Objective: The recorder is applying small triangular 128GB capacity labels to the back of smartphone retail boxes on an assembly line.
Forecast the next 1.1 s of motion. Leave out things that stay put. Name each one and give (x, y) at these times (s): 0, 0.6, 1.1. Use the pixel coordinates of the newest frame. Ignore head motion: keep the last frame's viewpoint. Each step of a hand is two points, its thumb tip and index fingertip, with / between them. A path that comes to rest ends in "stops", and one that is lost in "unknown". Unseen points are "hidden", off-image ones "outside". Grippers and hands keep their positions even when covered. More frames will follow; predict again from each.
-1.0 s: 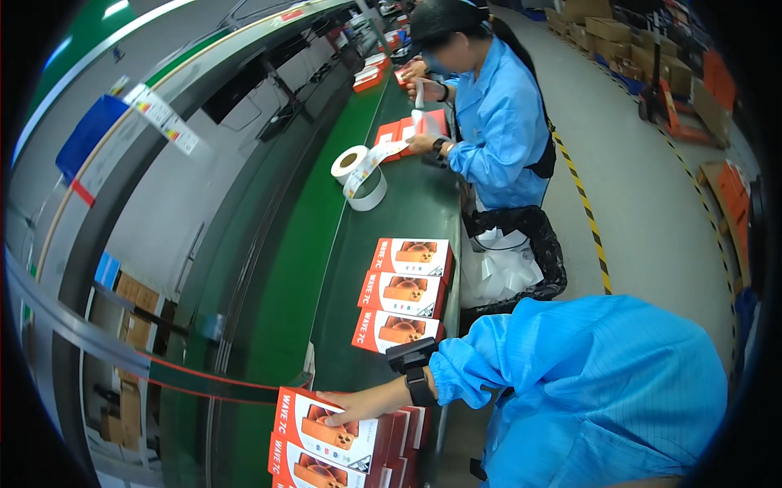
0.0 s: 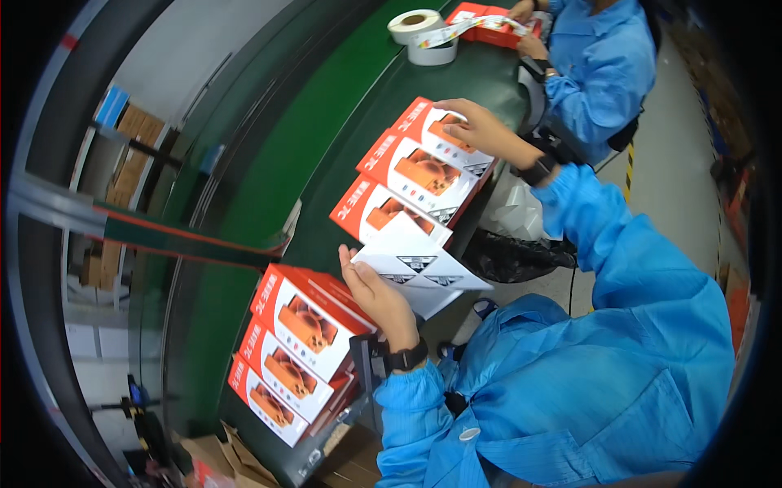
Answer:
white sheet of triangular labels: (418, 268) (363, 385) (328, 436)
left hand: (357, 266)/(349, 250) (360, 398)/(332, 384) (326, 439)/(319, 434)
right hand: (446, 125)/(438, 107) (385, 388)/(363, 367) (348, 424)/(331, 416)

